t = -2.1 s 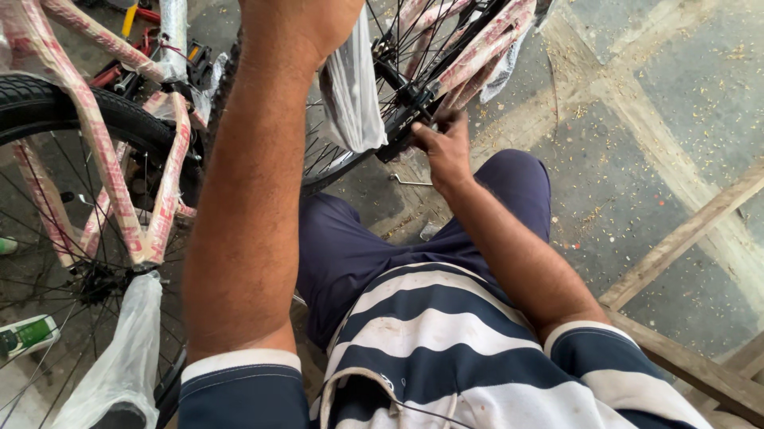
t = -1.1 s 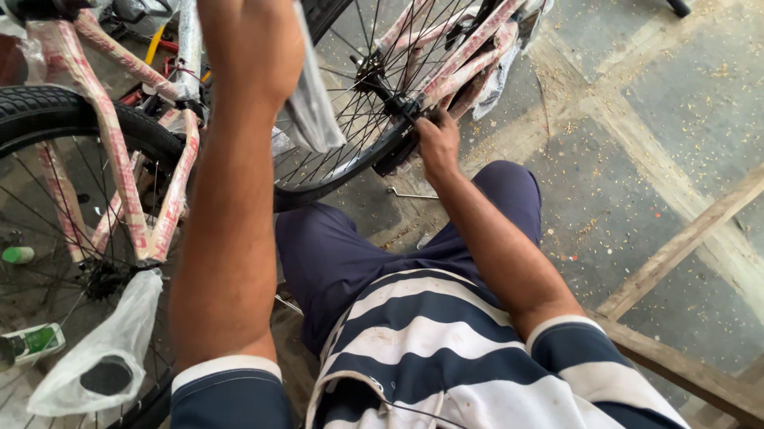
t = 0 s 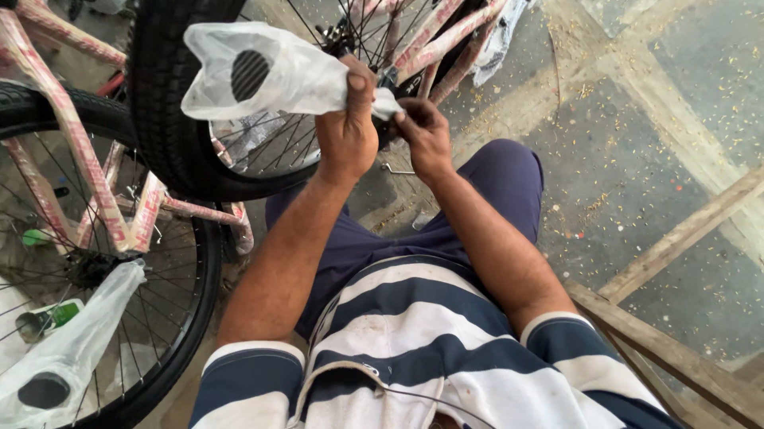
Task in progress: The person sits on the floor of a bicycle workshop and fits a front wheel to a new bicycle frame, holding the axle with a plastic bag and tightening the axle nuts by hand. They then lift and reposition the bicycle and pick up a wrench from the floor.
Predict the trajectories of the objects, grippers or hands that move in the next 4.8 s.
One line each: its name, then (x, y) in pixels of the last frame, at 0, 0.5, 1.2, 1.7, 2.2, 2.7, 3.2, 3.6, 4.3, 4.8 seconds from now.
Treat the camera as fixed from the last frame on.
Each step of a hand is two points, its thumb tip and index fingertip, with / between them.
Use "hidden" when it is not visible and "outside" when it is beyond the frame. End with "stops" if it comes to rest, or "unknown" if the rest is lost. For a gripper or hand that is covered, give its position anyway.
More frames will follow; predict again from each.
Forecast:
kickstand wrapped in a plastic bag: (298, 81) (393, 180) (378, 131) (430, 108) (380, 146) (336, 177) (335, 171) (342, 160) (364, 154) (362, 152)
left hand: (360, 80)/(370, 95) (427, 123)/(416, 128) (414, 110)/(400, 103) (427, 106)/(428, 89) (412, 117)/(396, 113) (388, 125)/(369, 134) (390, 122)/(367, 130) (394, 114)/(372, 120) (399, 107)/(386, 111) (399, 105)/(388, 109)
right hand: (399, 115)/(399, 106) (395, 101)/(395, 101) (388, 100)/(390, 90) (407, 106)/(407, 101) (401, 105)/(405, 98) (391, 117)/(395, 108) (396, 122)/(400, 121) (398, 121)/(402, 109) (393, 107)/(400, 103) (398, 110)/(403, 102)

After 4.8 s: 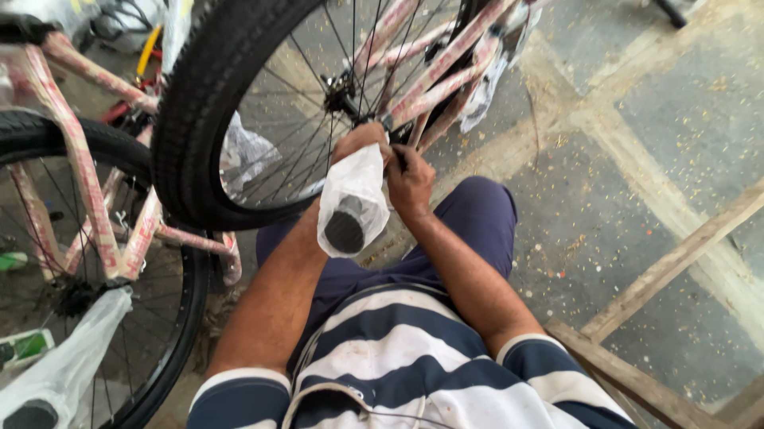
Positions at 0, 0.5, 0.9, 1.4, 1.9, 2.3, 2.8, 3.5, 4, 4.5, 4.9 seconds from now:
kickstand wrapped in a plastic bag: (356, 191) (359, 186) (362, 185) (358, 188) (331, 189) (327, 188) (338, 180) (356, 173) (358, 181) (351, 185) (354, 177)
left hand: (391, 149)/(381, 152) (391, 148)/(383, 151) (395, 149)/(384, 151) (393, 146)/(382, 152) (376, 151)/(367, 159) (379, 145)/(368, 158) (385, 140)/(373, 152) (390, 140)/(376, 145) (387, 153)/(372, 159) stops
right hand: (390, 153)/(394, 146) (391, 149)/(394, 147) (389, 152)/(395, 143) (397, 139)/(388, 159) (385, 142)/(375, 162) (385, 138)/(375, 161) (391, 134)/(381, 158) (386, 142)/(386, 159) (387, 170)/(392, 158) (381, 155)/(390, 137) (392, 166)/(393, 153)

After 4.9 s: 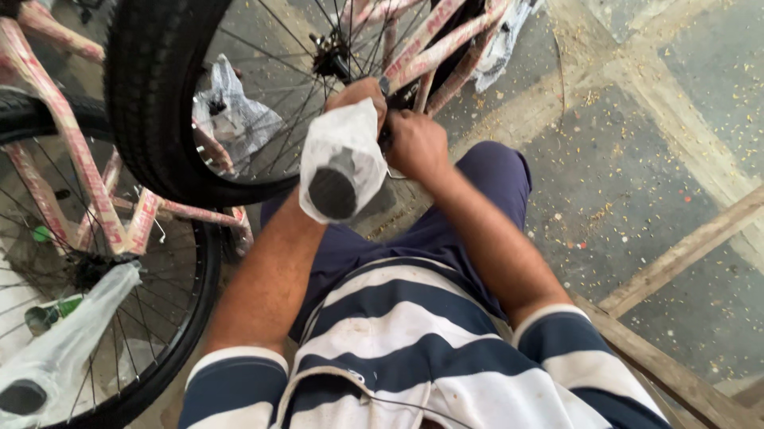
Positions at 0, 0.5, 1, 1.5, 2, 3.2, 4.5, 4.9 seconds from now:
kickstand wrapped in a plastic bag: (344, 153) (358, 142) (388, 132) (401, 123) (342, 178) (369, 170) (377, 166) (364, 167)
steel ring wrench: (396, 176) hidden hidden hidden (399, 169) (475, 34) (423, 157) (422, 150)
left hand: (379, 119)/(362, 131) (389, 111)/(372, 125) (399, 102)/(380, 117) (407, 101)/(386, 117) (385, 101)/(368, 122) (393, 99)/(379, 118) (398, 97)/(393, 98) (390, 105)/(388, 101)
right hand: (393, 135)/(395, 121) (383, 132)/(389, 121) (379, 130)/(381, 114) (383, 129)/(384, 114) (398, 166)/(402, 163) (403, 122)/(407, 115) (409, 178)/(399, 171) (412, 182)/(403, 163)

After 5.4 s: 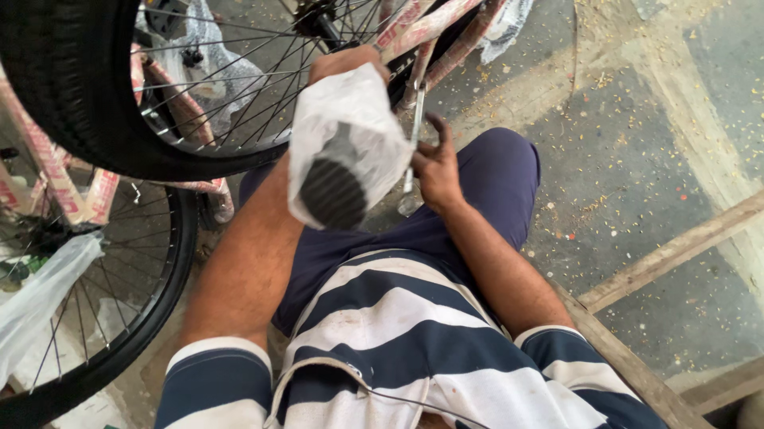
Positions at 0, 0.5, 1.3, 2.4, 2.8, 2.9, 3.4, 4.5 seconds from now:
kickstand wrapped in a plastic bag: (346, 141) (366, 131) (366, 125) (379, 98) (384, 88) (457, 88) (409, 163) (409, 163)
steel ring wrench: (414, 137) (403, 196) hidden hidden hidden hidden (377, 186) (411, 198)
left hand: (380, 78)/(382, 62) (389, 71)/(395, 48) (393, 72)/(407, 36) unknown
right hand: (409, 150)/(418, 120) (400, 151)/(394, 140) (370, 107)/(372, 84) (417, 69)/(421, 56) (385, 168)/(384, 159) (363, 173)/(360, 165) (367, 182)/(372, 164) (406, 207)/(412, 194)

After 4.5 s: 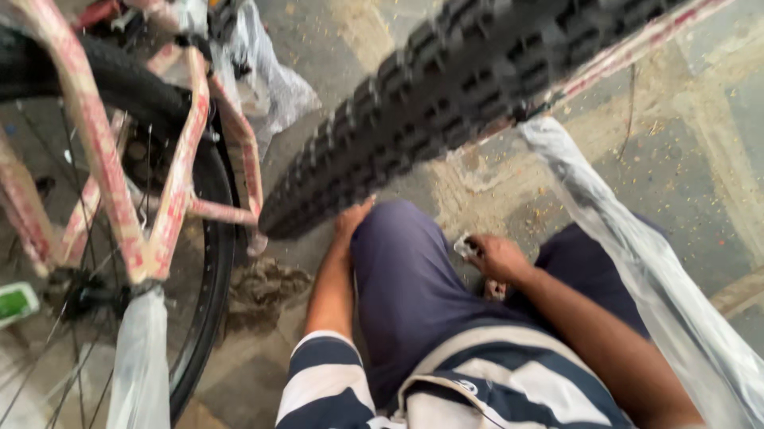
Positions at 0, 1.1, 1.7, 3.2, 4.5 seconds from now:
kickstand wrapped in a plastic bag: (645, 262) (645, 262) (613, 282) outside outside
steel ring wrench: (466, 248) (457, 248) (544, 156) (492, 241) (538, 129)
left hand: (366, 189)/(352, 182) (418, 295)/(409, 281) (696, 230)/(670, 202) outside outside
right hand: (463, 258)/(465, 243) (439, 282)/(419, 256) (542, 170)/(527, 151) (496, 213)/(494, 188) (539, 158)/(548, 150)

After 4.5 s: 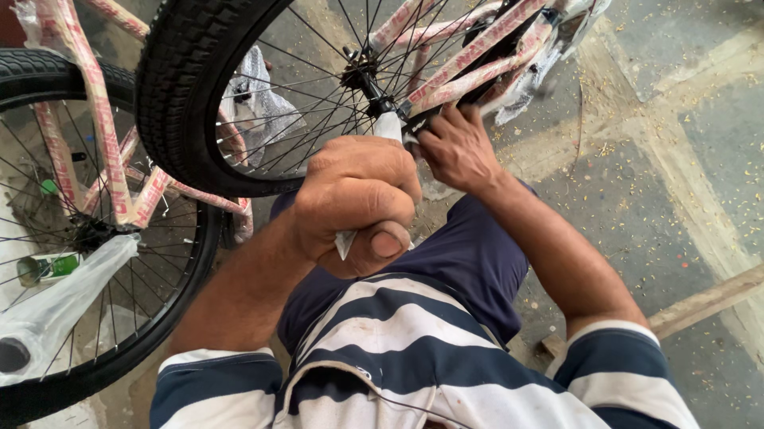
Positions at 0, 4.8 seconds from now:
left hand: (406, 250)/(396, 224) (457, 261)/(442, 236)

